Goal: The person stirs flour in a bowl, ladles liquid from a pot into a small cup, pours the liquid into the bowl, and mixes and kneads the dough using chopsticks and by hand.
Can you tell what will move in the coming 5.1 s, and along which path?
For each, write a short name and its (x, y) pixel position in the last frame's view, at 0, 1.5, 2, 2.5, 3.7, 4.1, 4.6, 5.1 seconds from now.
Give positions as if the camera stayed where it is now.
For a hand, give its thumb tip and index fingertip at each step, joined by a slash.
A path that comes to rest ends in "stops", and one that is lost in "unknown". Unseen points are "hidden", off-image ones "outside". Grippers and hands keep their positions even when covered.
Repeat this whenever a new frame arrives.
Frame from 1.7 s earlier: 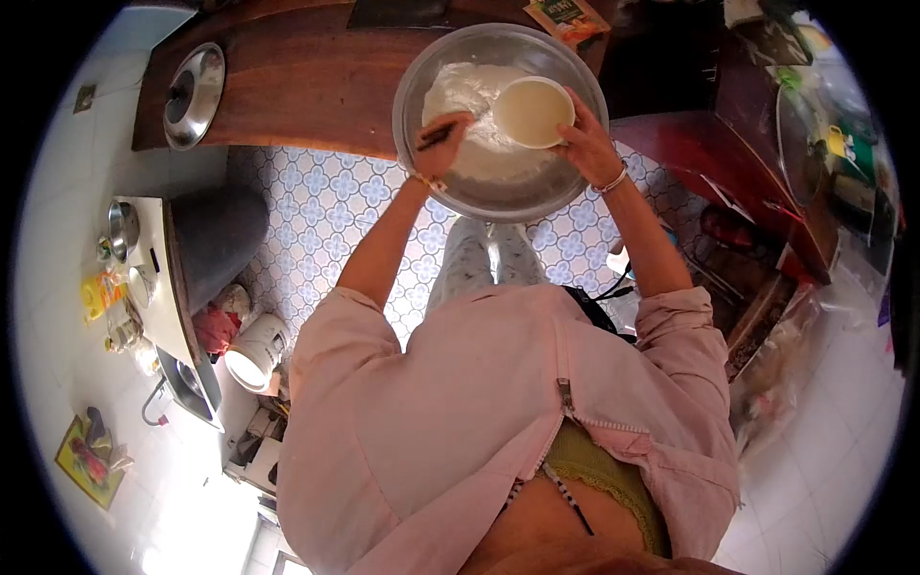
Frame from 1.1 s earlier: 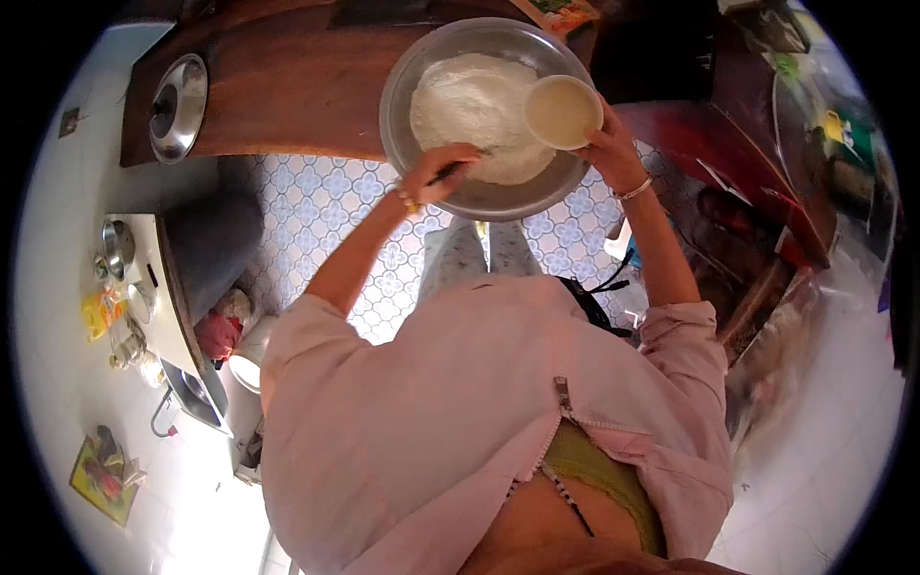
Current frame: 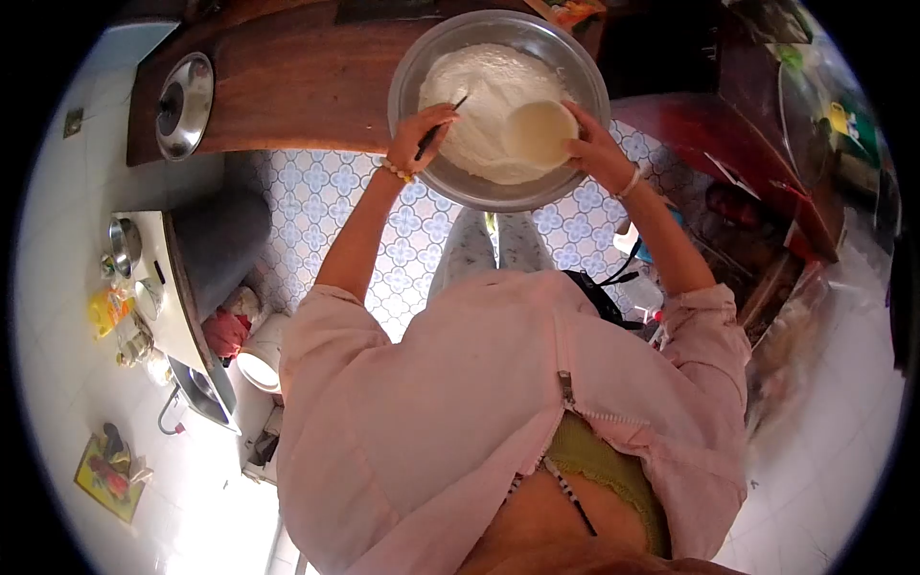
small white bowl: (540, 134) (573, 112) (567, 138) (527, 128) (585, 115) (584, 127) (568, 95) (592, 133)
pair of dark chopsticks: (436, 129) (447, 178) (429, 125) (444, 149) (465, 185) (462, 85) (490, 195) (518, 141)
left hand: (441, 126)/(452, 117) (453, 181)/(471, 177) (445, 117)/(450, 109) (456, 143)/(468, 136) (473, 186)/(492, 185) (479, 83)/(489, 78) (484, 198)/(511, 199) (532, 144)/(543, 141)
right hand: (567, 139)/(563, 106) (598, 128)/(593, 93) (590, 149)/(590, 115) (552, 135)/(549, 98) (606, 129)/(609, 95) (606, 140)/(608, 106) (585, 110)/(591, 74) (613, 146)/(619, 111)

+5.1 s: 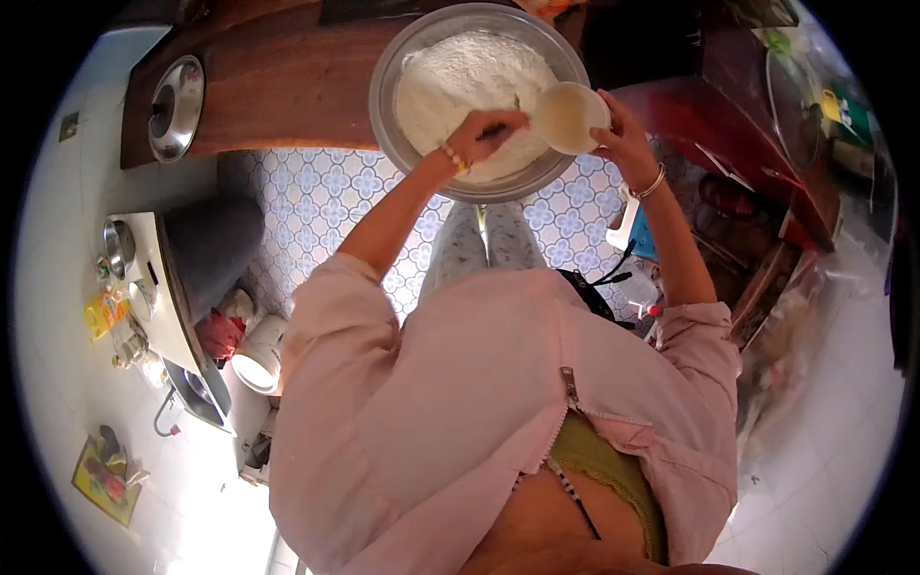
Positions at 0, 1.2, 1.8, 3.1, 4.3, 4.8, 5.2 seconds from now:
small white bowl: (571, 118) (510, 98) (511, 40) (524, 61) (555, 112) (556, 50) (569, 79)
pair of dark chopsticks: (496, 129) (399, 139) (412, 83) (421, 171) (475, 147) (476, 130) (479, 144)
left hand: (511, 132)/(521, 128) (404, 139)/(422, 130) (430, 78)/(436, 68) (436, 173)/(455, 166) (486, 149)/(499, 145) (485, 135)/(499, 133) (487, 147)/(503, 137)
right hand: (592, 129)/(598, 96) (526, 102)/(535, 73) (521, 49)/(537, 20) (535, 73)/(548, 41) (568, 126)/(572, 81) (562, 67)/(572, 24) (577, 95)/(590, 51)

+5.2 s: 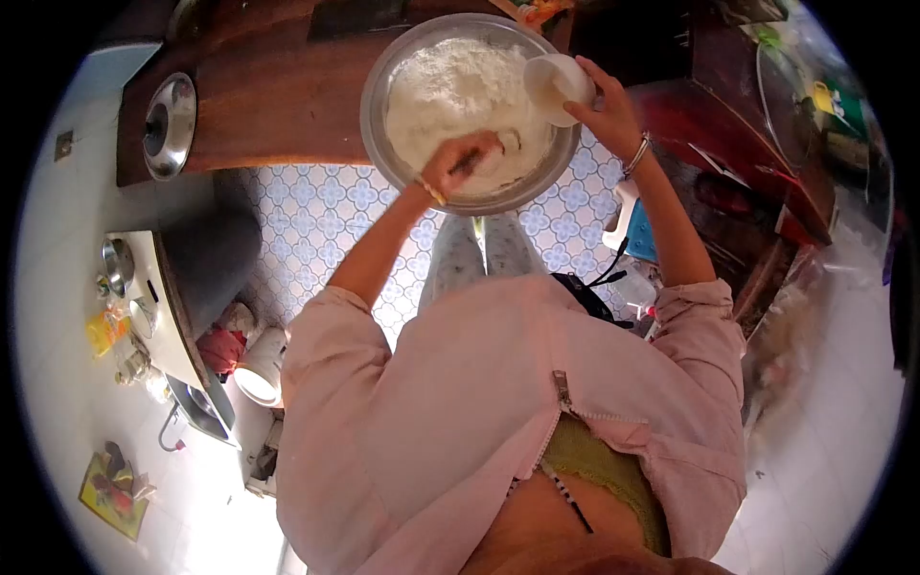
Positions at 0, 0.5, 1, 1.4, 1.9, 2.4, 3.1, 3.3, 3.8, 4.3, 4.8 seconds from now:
small white bowl: (558, 89) (530, 74) (554, 87) (555, 91) (555, 100) (560, 97) (560, 99) (562, 102) (558, 104) (561, 99) (563, 92)
pair of dark chopsticks: (470, 158) (463, 141) (397, 100) (435, 168) (374, 106) (501, 179) (482, 194) (464, 152) (415, 153) (418, 121) (439, 176)
left hand: (479, 161)/(494, 150) (471, 142)/(487, 132) (429, 95)/(437, 95) (445, 171)/(464, 164) (397, 106)/(406, 98) (504, 170)/(522, 164) (495, 187)/(506, 177) (476, 146)/(488, 135) (431, 154)/(441, 153) (437, 112)/(449, 105) (444, 175)/(462, 163)
right hand: (566, 106)/(578, 59) (555, 81)/(560, 56) (581, 96)/(581, 71) (583, 101)/(582, 75) (583, 108)/(582, 82) (589, 106)/(586, 80) (589, 109)/(587, 85) (592, 112)/(590, 88) (589, 117)/(585, 89) (589, 111)/(587, 84) (592, 107)/(586, 73)

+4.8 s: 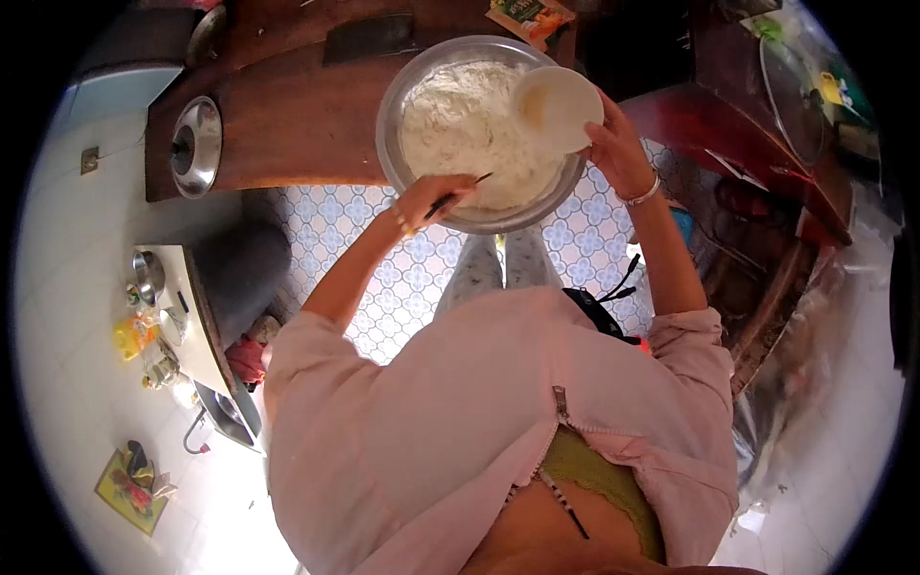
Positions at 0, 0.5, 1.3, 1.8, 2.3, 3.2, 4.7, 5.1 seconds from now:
small white bowl: (558, 109) (516, 104) (418, 265) (288, 455) (232, 458) (215, 427) stops
pair of dark chopsticks: (450, 197) (469, 223) hidden hidden hidden hidden hidden hidden
left hand: (454, 196)/(471, 184) (482, 224)/(487, 204) (433, 344)/(410, 331) (415, 440)/(398, 435) (366, 457)/(356, 454) (202, 420)/(199, 419) (191, 415)/(191, 409) (196, 411)/(197, 407)
right hand: (585, 123)/(579, 88) (552, 115)/(546, 68) (460, 267)/(426, 237) (288, 453)/(282, 447) (225, 456)/(226, 450) (212, 427)/(210, 418) stops

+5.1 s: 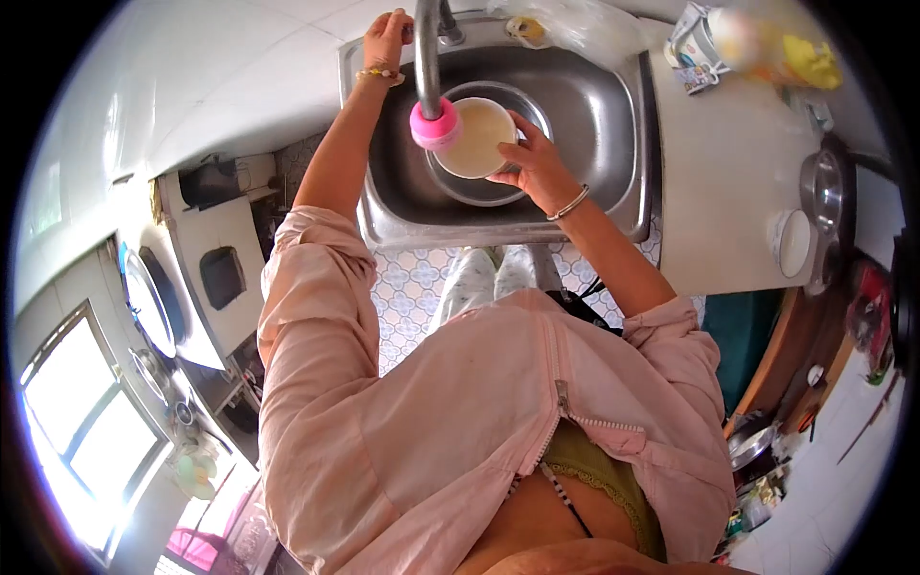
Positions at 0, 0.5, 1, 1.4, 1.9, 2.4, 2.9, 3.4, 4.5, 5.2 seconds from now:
small white bowl: (474, 138) (440, 197) (308, 402) (258, 459) (235, 476) (208, 463) (184, 437) (175, 428) stops
long-handled steel ladle: (184, 414) (184, 414) (184, 414) (184, 414) (184, 414) (184, 414) (184, 414) (190, 418) (154, 412) (154, 429)
left hand: (405, 17)/(408, 15) (317, 134)/(316, 115) (315, 427)/(312, 419) (313, 475)/(309, 470) (309, 485)/(309, 482) (244, 470)/(244, 466) (204, 438)/(205, 433) (191, 410)/(192, 408) (163, 418)/(156, 412) (159, 432)/(160, 429)
right hand: (499, 147)/(502, 118) (462, 204)/(460, 169) (313, 409)/(305, 388) (253, 460)/(252, 453) (228, 475)/(230, 469) (205, 464)/(205, 458) (183, 441)/(181, 434) (175, 437)/(174, 426) stops

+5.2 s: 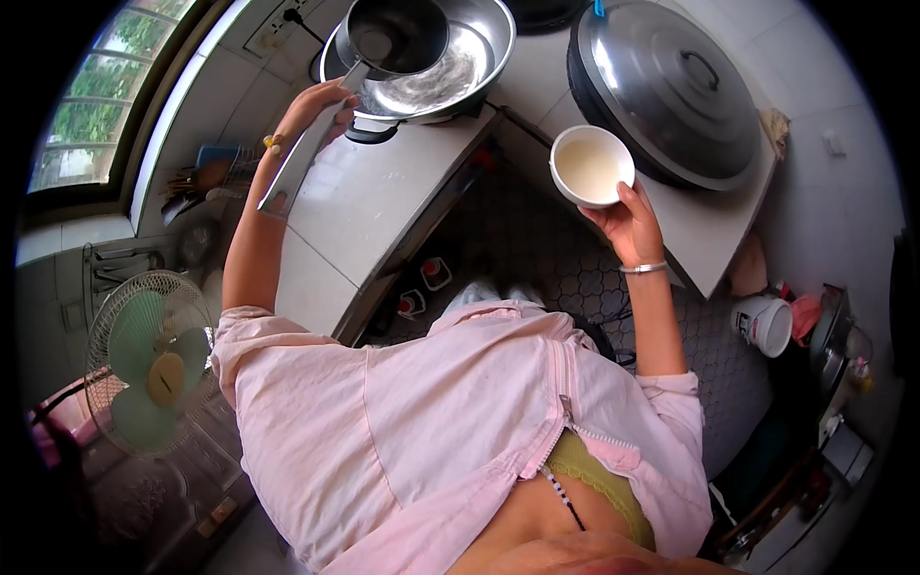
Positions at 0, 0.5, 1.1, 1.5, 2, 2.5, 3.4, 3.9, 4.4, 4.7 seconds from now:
small white bowl: (592, 167) (535, 97) (509, 85) (508, 85) (523, 98) (574, 117) (658, 185) (662, 200) (731, 285) (765, 365)
long-handled steel ladle: (374, 57) (406, 29) (442, 30) (454, 34) (244, 189) (308, 181) (300, 165) (307, 93) hidden hidden
left hand: (348, 88)/(359, 90) (344, 100)/(363, 69) (390, 130)/(387, 72) (387, 153)/(389, 82) (288, 231)/(275, 213) (330, 225)/(326, 225) (313, 199)/(309, 200) (404, 100)/(403, 92) (734, 6)/(757, 16) (852, 198)/(863, 214)
right hand: (622, 183)/(612, 163) (565, 107)/(561, 94) (539, 90)/(529, 80) (539, 90)/(529, 79) (553, 104)/(545, 92) (610, 131)/(596, 116) (677, 213)/(671, 193) (670, 223)/(671, 213) (731, 304)/(733, 302) (764, 380)/(761, 379)

